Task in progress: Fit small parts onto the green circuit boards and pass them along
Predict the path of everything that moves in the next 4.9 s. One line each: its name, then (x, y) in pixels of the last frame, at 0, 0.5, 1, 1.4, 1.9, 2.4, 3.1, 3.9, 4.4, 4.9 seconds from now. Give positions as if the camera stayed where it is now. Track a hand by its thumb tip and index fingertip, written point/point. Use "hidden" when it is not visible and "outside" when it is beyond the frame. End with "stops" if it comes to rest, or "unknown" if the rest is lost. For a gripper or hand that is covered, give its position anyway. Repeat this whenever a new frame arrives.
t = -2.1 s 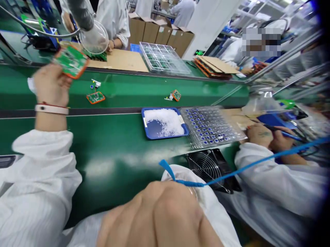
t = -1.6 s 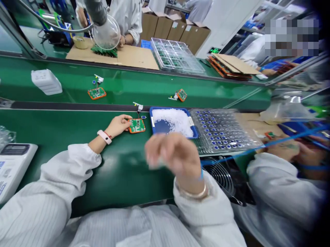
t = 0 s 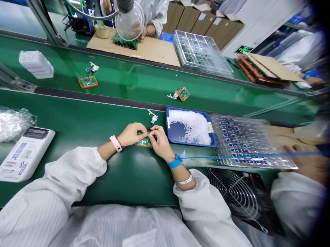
green circuit board in orange frame: (144, 141) (147, 140) (148, 139) (146, 140) (147, 140) (147, 138) (111, 76) (22, 68) stops
green circuit board in orange frame: (183, 94) (183, 94) (183, 94) (183, 94) (183, 94) (183, 94) (183, 94) (156, 93) (153, 134) (149, 144)
left hand: (147, 134)/(147, 137) (146, 135)/(147, 133) (147, 136)/(149, 132) (147, 133)/(149, 132) (147, 135)/(147, 137) (148, 147)/(150, 130) (114, 85)/(106, 74) (148, 103)/(145, 92) (145, 142)/(147, 129) (142, 152)/(146, 137)
right hand: (150, 135)/(150, 138) (162, 130)/(161, 132) (187, 128)/(187, 130) (162, 132)/(161, 135) (151, 135)/(150, 138) (161, 130)/(160, 132) (184, 125)/(183, 127) (188, 124)/(187, 125) (188, 125)/(187, 127) (184, 126)/(183, 127)

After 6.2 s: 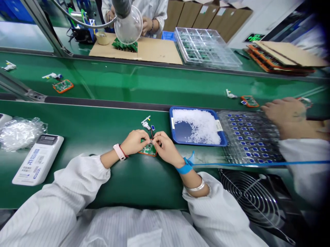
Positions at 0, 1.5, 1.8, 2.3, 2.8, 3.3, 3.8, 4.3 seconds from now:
green circuit board in orange frame: (148, 148) (150, 148) (150, 148) (150, 149) (174, 108) (141, 87) (127, 85) (127, 85)
left hand: (150, 142)/(149, 144) (153, 139)/(153, 140) (152, 140)/(153, 141) (151, 138)/(150, 139) (151, 117)/(149, 107) (141, 96)/(138, 87) (147, 102)/(148, 105) (145, 102)/(148, 101)
right hand: (154, 141)/(154, 145) (155, 139)/(156, 143) (155, 139)/(155, 143) (154, 139)/(155, 143) (169, 130)/(167, 132) (166, 132)/(164, 134) (166, 134)/(160, 134) (163, 134)/(160, 135)

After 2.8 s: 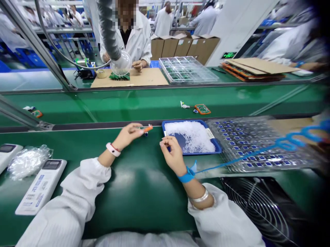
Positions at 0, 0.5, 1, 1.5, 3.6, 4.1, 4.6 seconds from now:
green circuit board in orange frame: (146, 129) (132, 111) (55, 125) stops
left hand: (144, 133)/(143, 125) (136, 115)/(132, 108) (141, 121)/(142, 123) (140, 121)/(142, 120) unknown
right hand: (162, 143)/(160, 145) (159, 146)/(158, 148) (160, 148)/(155, 148) (157, 148)/(155, 149) (157, 150)/(154, 151) stops

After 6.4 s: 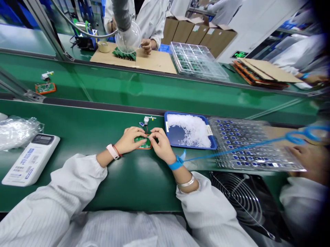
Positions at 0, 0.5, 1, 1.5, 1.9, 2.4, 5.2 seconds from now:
green circuit board in orange frame: (143, 143) (140, 144) (142, 142) (144, 144) (144, 145) (144, 146) (81, 84)
left hand: (146, 142)/(147, 138) (143, 136)/(143, 139) (146, 152)/(147, 135) (148, 154)/(150, 138) (148, 154)/(149, 139) (148, 155)/(148, 138) (141, 114)/(139, 116)
right hand: (150, 138)/(149, 141) (146, 137)/(146, 140) (176, 125)/(175, 128) stops

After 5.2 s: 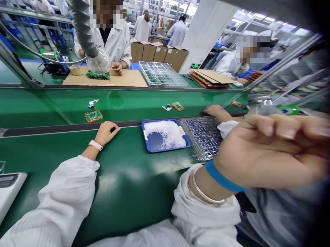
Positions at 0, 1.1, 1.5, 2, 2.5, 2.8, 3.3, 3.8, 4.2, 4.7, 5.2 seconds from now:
green circuit board in orange frame: (178, 106) (178, 106) (178, 106) (178, 106) (178, 106) (178, 106) (178, 106) (178, 106) (178, 106) (132, 106) (128, 125)
left hand: (120, 128)/(118, 130) (120, 128)/(114, 134) (120, 128)/(115, 133) (117, 128)/(113, 132) (112, 132)/(113, 134) (112, 131)/(113, 135) (110, 125)/(111, 127) (113, 121)/(107, 132) (117, 119)/(114, 124) (131, 109)/(128, 113) (121, 123)/(119, 119)
right hand: outside/(328, 144) (288, 109)/(242, 120) (282, 104)/(250, 128) (293, 105)/(256, 130) (302, 110)/(265, 133) (298, 111)/(267, 133) (290, 117)/(279, 135) (268, 119)/(266, 134) (272, 117)/(269, 131) (289, 96)/(258, 121) (157, 128)/(158, 130)

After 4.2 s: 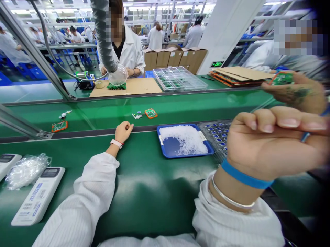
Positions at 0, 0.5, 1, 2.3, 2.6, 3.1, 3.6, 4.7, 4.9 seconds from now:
green circuit board in orange frame: (151, 113) (145, 114) (143, 131) (137, 164) (138, 165) (138, 164) (138, 163) (138, 162) (139, 160)
left hand: (133, 125)/(130, 130) (146, 116)/(143, 119) (137, 129)/(135, 126) (141, 158)/(142, 160) (140, 158)/(141, 161) (140, 159)/(141, 155) (141, 159)/(142, 157) (143, 167)/(141, 155) (143, 168)/(142, 150)
right hand: (320, 120)/(310, 136) outside/(292, 126) (173, 134)/(174, 136) (143, 158)/(143, 161) (144, 158)/(144, 162) (168, 137)/(169, 141) (169, 140)/(170, 143) (146, 155)/(146, 159) (167, 141)/(167, 143)

